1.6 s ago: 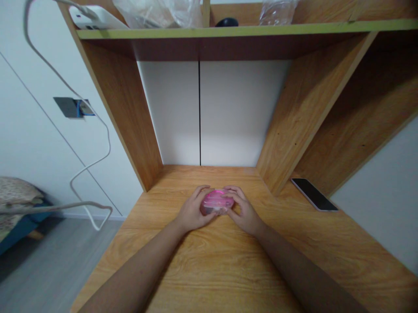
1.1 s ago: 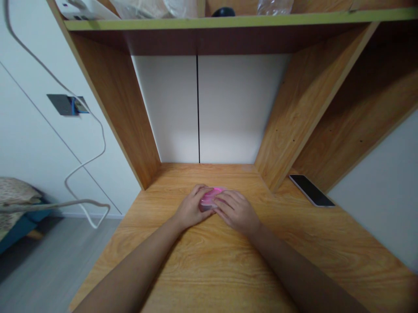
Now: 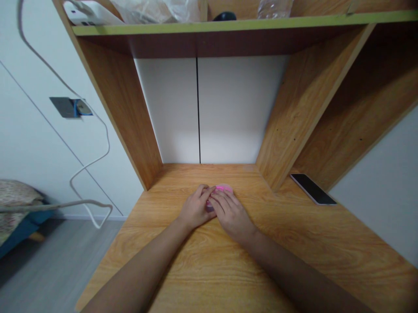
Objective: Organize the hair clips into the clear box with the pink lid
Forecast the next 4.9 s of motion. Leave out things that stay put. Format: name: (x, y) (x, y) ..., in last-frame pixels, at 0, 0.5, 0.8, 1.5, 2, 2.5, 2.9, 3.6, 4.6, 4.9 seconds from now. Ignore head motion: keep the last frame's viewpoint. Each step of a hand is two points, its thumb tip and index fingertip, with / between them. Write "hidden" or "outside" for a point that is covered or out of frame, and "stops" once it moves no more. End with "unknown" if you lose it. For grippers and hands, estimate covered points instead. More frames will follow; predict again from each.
left hand: (215, 210)/(216, 188) (217, 210)/(217, 189) (218, 211)/(216, 187) (217, 212)/(205, 178) (213, 204)/(208, 182) (213, 202)/(209, 183) (214, 205)/(209, 183) (215, 207)/(206, 180) (216, 206)/(197, 175) (214, 202)/(198, 175)
right hand: (217, 207)/(209, 199) (220, 210)/(208, 200) (221, 207)/(215, 191) (227, 201)/(223, 190) (227, 201)/(222, 193) (228, 201)/(222, 193) (229, 200)/(223, 192) (235, 191)/(235, 182) (231, 197)/(235, 176) (230, 196)/(235, 175)

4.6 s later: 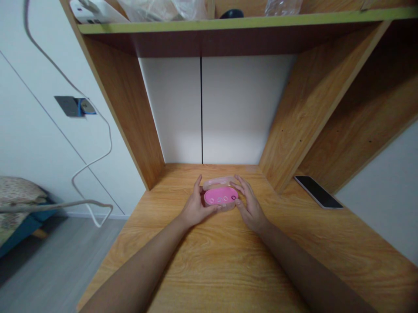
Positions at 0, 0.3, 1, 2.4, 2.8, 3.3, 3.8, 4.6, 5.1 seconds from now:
pink oval tray: (221, 196) (221, 194) (221, 195) (222, 194) (222, 194) (219, 199) (212, 202) (192, 193) (194, 195)
small dark hair tie: (233, 197) (233, 199) (233, 199) (235, 200) (234, 200) (231, 203) (223, 206) (198, 196) (198, 197)
small pale hair ties: (219, 200) (218, 198) (218, 198) (219, 198) (218, 198) (219, 203) (212, 206) hidden hidden
left hand: (219, 207)/(200, 176) (217, 203)/(201, 176) (217, 203)/(212, 185) (219, 205)/(213, 185) (219, 205)/(213, 185) (221, 210)/(215, 187) (211, 212)/(214, 187) (194, 201)/(191, 187) (196, 195)/(196, 190)
right hand: (235, 198)/(239, 178) (234, 198)/(239, 176) (226, 204)/(231, 180) (229, 203)/(230, 184) (228, 204)/(229, 185) (226, 209)/(226, 188) (223, 214)/(225, 188) (229, 202)/(230, 184) (230, 201)/(230, 183)

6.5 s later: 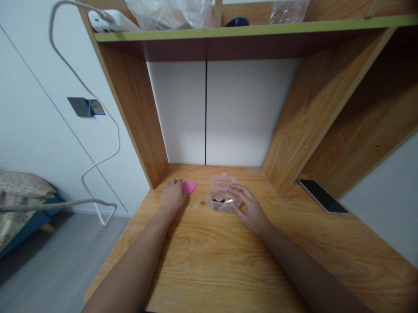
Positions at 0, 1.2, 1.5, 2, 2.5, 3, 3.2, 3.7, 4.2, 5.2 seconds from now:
black hair clip: hidden hidden (216, 197) (218, 193) hidden hidden hidden hidden hidden (195, 224)
black hair clip: hidden hidden (220, 199) (220, 196) hidden hidden hidden hidden hidden (220, 223)
gold metal hair clip: hidden hidden (229, 196) (228, 198) hidden hidden hidden hidden hidden (219, 212)
bunch of small claw clips: hidden (226, 206) (228, 203) (228, 202) (227, 202) (225, 204) (220, 211) (217, 218) stops
left hand: (181, 189)/(181, 186) (219, 208)/(215, 189) (220, 207)/(215, 187) (213, 202)/(215, 191) (218, 211)/(213, 193) (214, 208)/(207, 189) (214, 208)/(211, 192) (213, 206)/(212, 184) (210, 202)/(211, 181) (216, 208)/(216, 187)
right hand: (232, 203)/(228, 191) (235, 197)/(232, 187) (235, 197)/(232, 188) (239, 194)/(246, 176) (236, 197)/(232, 186) (233, 201)/(229, 193) (231, 206)/(227, 196) (231, 209)/(226, 198) (231, 211)/(225, 200) (241, 194)/(237, 186)

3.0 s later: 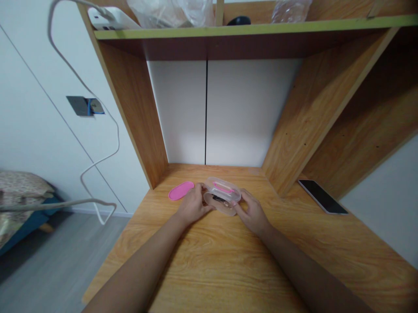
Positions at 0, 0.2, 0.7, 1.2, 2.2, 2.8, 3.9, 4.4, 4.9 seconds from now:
clear plastic box with hinged lid: (221, 198) (219, 198) (218, 198) (217, 198) (227, 195) (224, 189) (227, 186) stops
gold metal hair clip: hidden hidden hidden hidden (219, 212) (219, 212) (219, 212) (218, 211) (212, 195)
bunch of small claw clips: (225, 204) (221, 212) (217, 218) stops
left hand: (214, 208)/(207, 189) (214, 208)/(211, 192) (214, 207)/(212, 185) (210, 202)/(211, 181) (216, 208)/(216, 188) (216, 203)/(213, 185) (217, 212)/(220, 210) (217, 211)/(216, 211) (211, 197)/(211, 197)
right hand: (233, 202)/(230, 193) (231, 207)/(227, 197) (232, 210)/(227, 198) (231, 211)/(225, 201) (242, 194)/(238, 186) (228, 203)/(234, 186) (237, 196)/(240, 181) (238, 197)/(236, 185) (226, 220)/(232, 220)

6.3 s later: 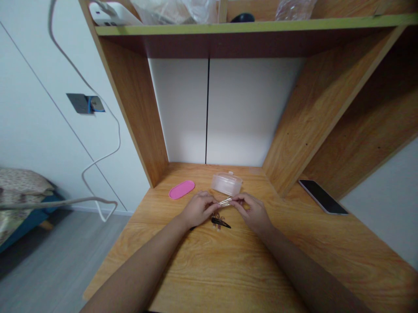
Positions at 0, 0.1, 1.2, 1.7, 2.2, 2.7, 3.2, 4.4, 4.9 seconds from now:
gold metal hair clip: (223, 203) (223, 203) (208, 182) (209, 183) (213, 186) (212, 190) hidden hidden hidden
gold metal hair clip: (227, 202) (227, 202) (209, 182) (210, 183) (215, 185) (213, 190) hidden hidden hidden
left hand: (220, 205)/(219, 209) (221, 207)/(220, 209) (206, 188)/(207, 191) (205, 188)/(205, 190) (209, 191)/(207, 193) (209, 192)/(209, 193) (208, 190)/(209, 192) (211, 198)/(213, 190) (209, 193)/(208, 184)
right hand: (232, 202)/(232, 201) (232, 202)/(233, 202) (238, 198)/(237, 181) (237, 199)/(233, 192) (234, 200)/(230, 199) (233, 201)/(229, 200) (233, 202)/(229, 201) (235, 198)/(233, 196) (238, 199)/(235, 193)

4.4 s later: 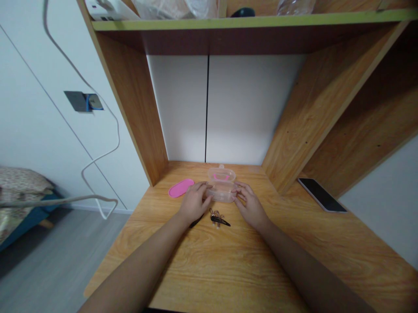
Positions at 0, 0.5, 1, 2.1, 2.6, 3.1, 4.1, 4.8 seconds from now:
black hair clip: (195, 222) (195, 222) (200, 214) (215, 200) (223, 201) (222, 203) (224, 202) (223, 199)
black hair clip: (220, 221) (220, 221) (221, 220) (232, 200) (229, 198) stops
left hand: (211, 196)/(212, 188) (209, 191)/(207, 182) (205, 216)/(200, 215) (213, 203)/(215, 198) (218, 203)/(222, 204) (218, 202)/(219, 202) (217, 201)/(218, 202) (219, 201)/(220, 198)
right hand: (235, 196)/(232, 194) (237, 197)/(234, 192) (222, 225)/(214, 220) (233, 203)/(230, 200) (237, 199)/(228, 194) (232, 201)/(227, 200) (229, 206)/(226, 199) (232, 201)/(227, 197)

